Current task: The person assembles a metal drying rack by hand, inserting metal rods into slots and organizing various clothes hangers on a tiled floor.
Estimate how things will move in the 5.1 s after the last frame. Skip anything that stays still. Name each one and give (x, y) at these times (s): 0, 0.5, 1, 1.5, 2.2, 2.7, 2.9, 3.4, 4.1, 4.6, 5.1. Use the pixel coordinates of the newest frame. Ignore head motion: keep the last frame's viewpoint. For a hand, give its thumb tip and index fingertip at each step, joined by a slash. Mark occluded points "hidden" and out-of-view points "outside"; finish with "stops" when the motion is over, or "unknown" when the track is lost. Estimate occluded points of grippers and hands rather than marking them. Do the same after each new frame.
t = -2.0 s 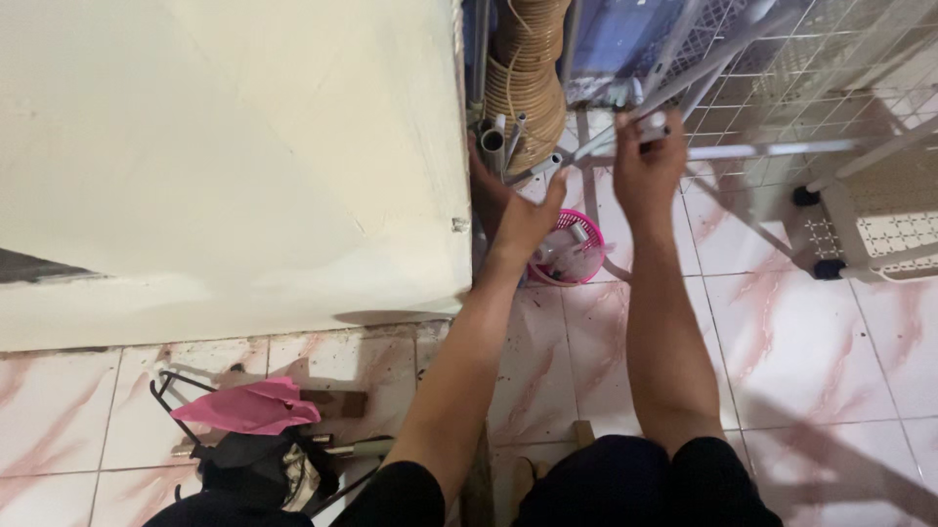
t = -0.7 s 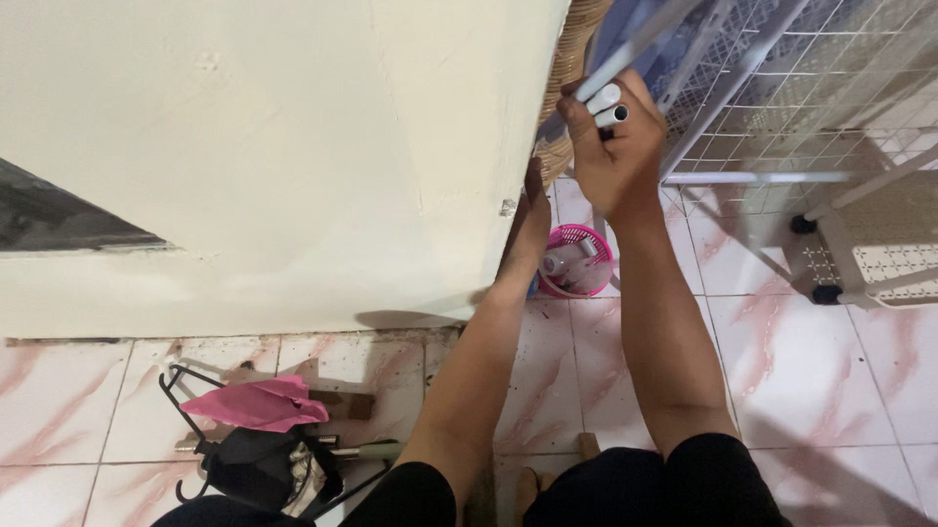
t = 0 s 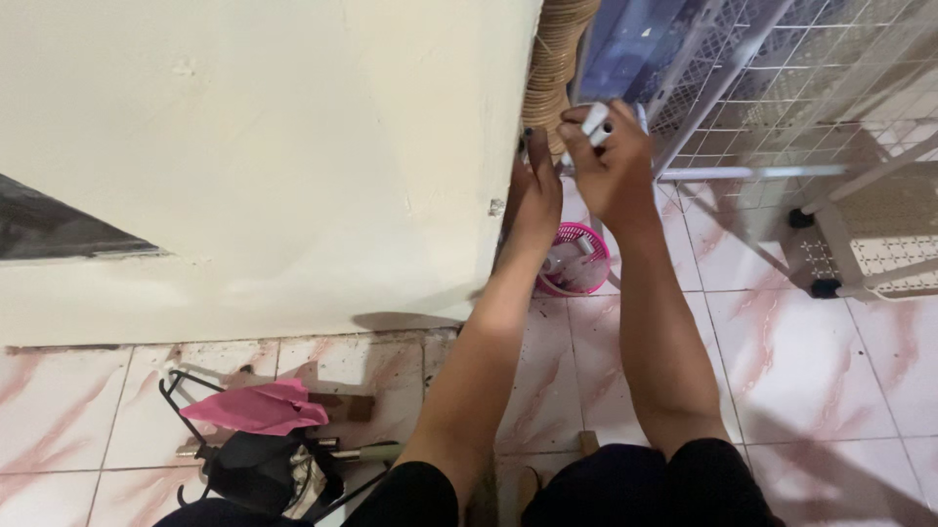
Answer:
bunch of short white tubes: (596, 124) (599, 143) (576, 166) (569, 177) (538, 193) (539, 184) (540, 183) (545, 181) (540, 200) (548, 198) (542, 202)
long white rod: (572, 117) (526, 61) (566, 65) (518, 148) stops
left hand: (540, 132)/(511, 112) (534, 107)/(519, 87) (564, 122)/(552, 96) (528, 256)/(523, 255) (522, 232)/(485, 209) (515, 230)/(492, 211) (514, 233)/(498, 216) (513, 235)/(504, 223) (519, 211)/(518, 196) (518, 208)/(520, 198) (518, 221)/(516, 224)
right hand: (564, 130)/(566, 119) (570, 147)/(573, 140) (562, 177)/(569, 165) (547, 178)/(551, 178) (530, 194)/(533, 182) (531, 188)/(531, 174) (531, 186)/(532, 175) (536, 183)/(541, 177) (529, 198)/(536, 188) (535, 198)/(543, 196) (537, 201)/(547, 202)

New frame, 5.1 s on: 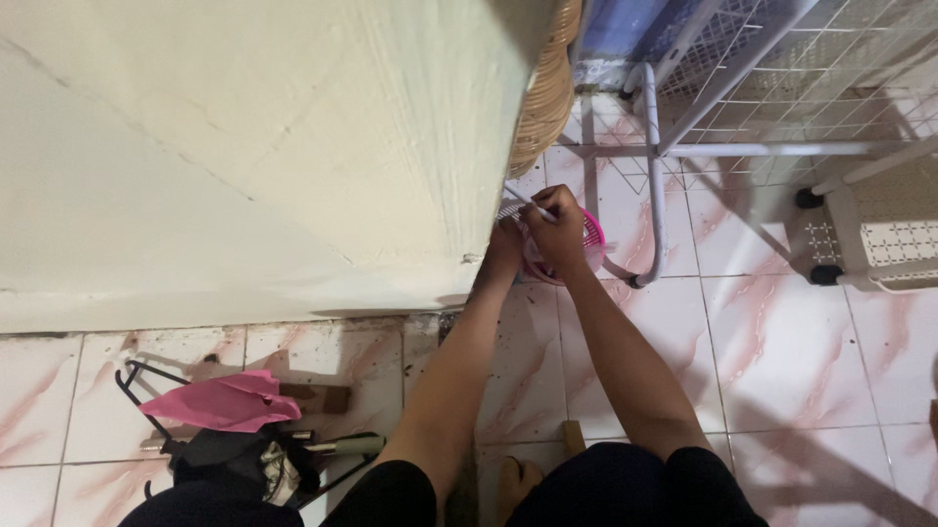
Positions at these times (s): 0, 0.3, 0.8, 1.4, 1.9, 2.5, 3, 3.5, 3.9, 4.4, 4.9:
bunch of short white tubes: (533, 206) (526, 188) (534, 211) (523, 199) (530, 215) (507, 220) (504, 214) (511, 220) (517, 225) (570, 192) hidden
left hand: (506, 222)/(504, 224) (505, 219)/(504, 221) (504, 209)/(504, 199) (512, 222)/(499, 199) (517, 232)/(488, 200) (508, 222)/(491, 201) (501, 221)/(485, 202) (509, 228)/(497, 206) (502, 254)/(492, 234) (512, 242)/(481, 217) (517, 246)/(476, 214)
right hand: (528, 204)/(539, 207) (525, 189)/(539, 190) (526, 210)/(541, 215) (526, 198)/(538, 202) (543, 224)/(542, 215) (505, 231)/(514, 218) (512, 221)/(514, 210) (485, 207)/(508, 177) (521, 223)/(515, 218) (537, 198)/(544, 194) (486, 178)/(485, 159)

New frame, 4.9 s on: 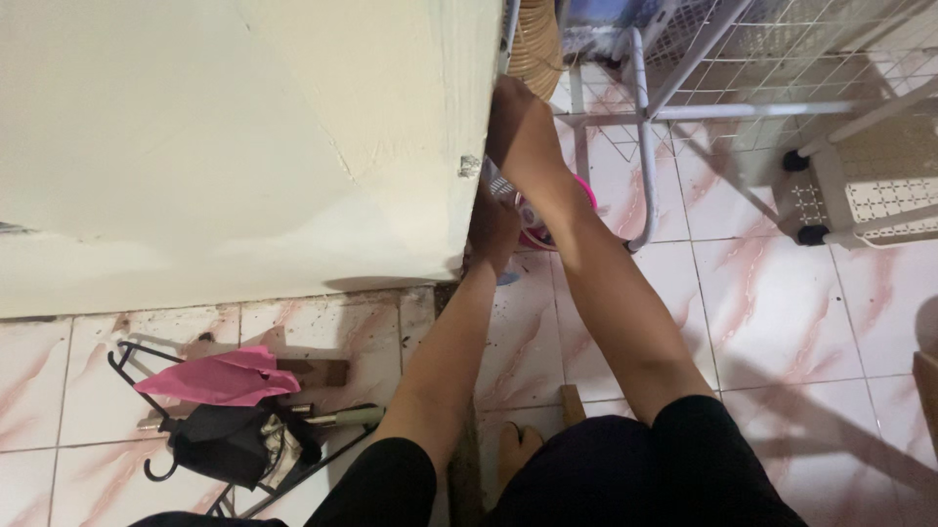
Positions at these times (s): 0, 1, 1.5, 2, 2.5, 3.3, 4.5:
pink cloth bag: (221, 378) (221, 378) (221, 378) (221, 378) (223, 359) (160, 410) outside
black fabric pouch: (233, 442) (233, 442) (233, 442) (233, 442) (233, 442) (238, 424) (277, 429)
left hand: (512, 192)/(471, 162) (489, 299)/(478, 262) (466, 301)/(467, 271) (268, 352)/(271, 332) (231, 371)/(232, 358) (152, 386)/(145, 386) (220, 442)/(215, 443)
right hand: (479, 107)/(477, 87) (509, 266)/(494, 250) (483, 209)/(486, 199) (470, 319)/(482, 320) (308, 371)/(310, 363) (261, 434)/(252, 380) (253, 431)/(240, 394)

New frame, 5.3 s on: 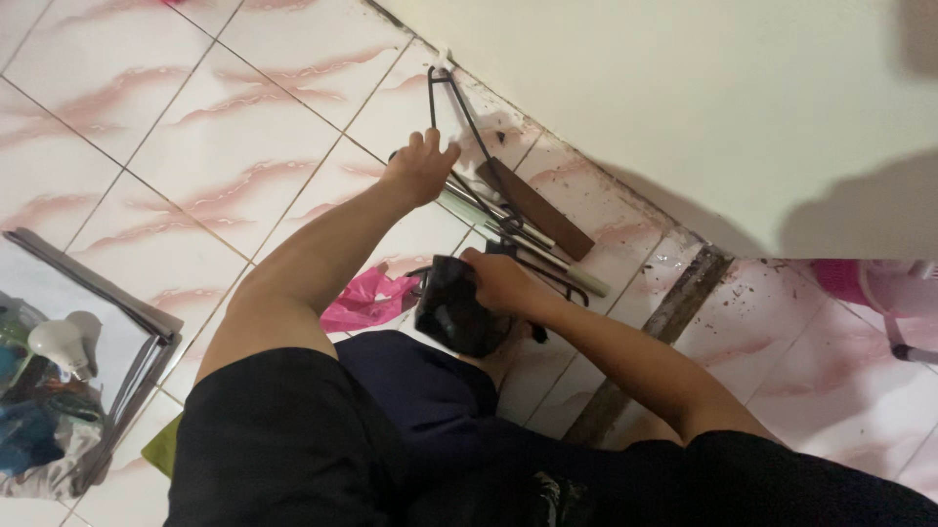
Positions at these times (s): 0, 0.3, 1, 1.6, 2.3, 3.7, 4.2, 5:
black fabric pouch: (460, 307) (462, 275) (462, 275) (462, 275) (462, 275) (462, 275) (462, 275) hidden
black clothes hanger: (456, 151) (449, 148) (439, 156) (443, 177) stops
steel pole with pale green grip: (528, 249) (528, 249) (609, 290) hidden hidden (801, 102) hidden hidden
steel pole with pale green collar: (506, 217) (506, 217) (556, 235) outside hidden outside outside hidden
left hand: (437, 172)/(452, 146) (437, 176)/(446, 152) (446, 185)/(450, 181) (723, 329)/(740, 268) (723, 312)/(731, 294) (651, 115)/(651, 108) (822, 120)/(742, 161) outside
right hand: (471, 276)/(467, 266) (501, 247)/(508, 237) (568, 261)/(576, 236) (769, 304)/(787, 275) outside (752, 277)/(763, 265) (703, 313)/(694, 301) (937, 351)/(933, 354)

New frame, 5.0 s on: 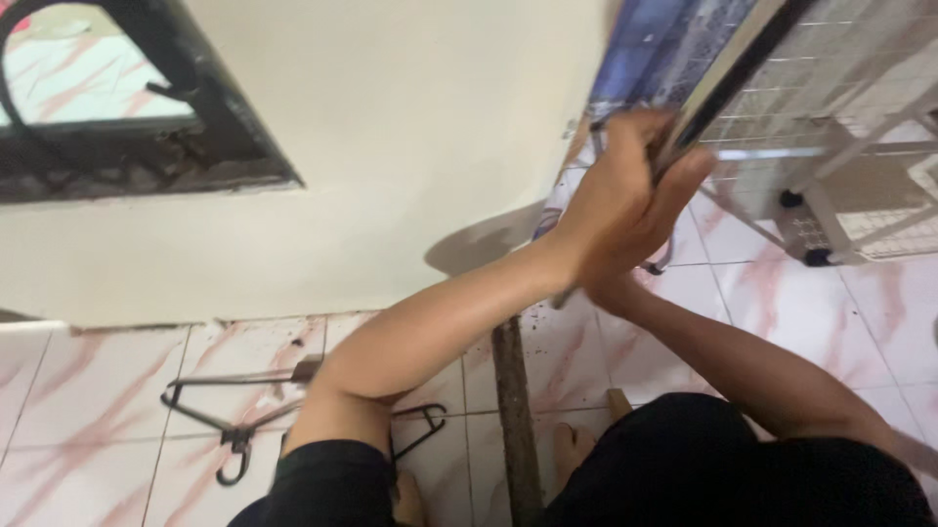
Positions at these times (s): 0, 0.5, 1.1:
steel pole with pale green grip: (703, 110) (694, 19) outside
steel pole with pale green collar: (601, 249) outside outside
left hand: (703, 168)/(665, 127) (787, 33)/(792, 50) outside
right hand: (564, 263)/(570, 265) (920, 160)/outside outside

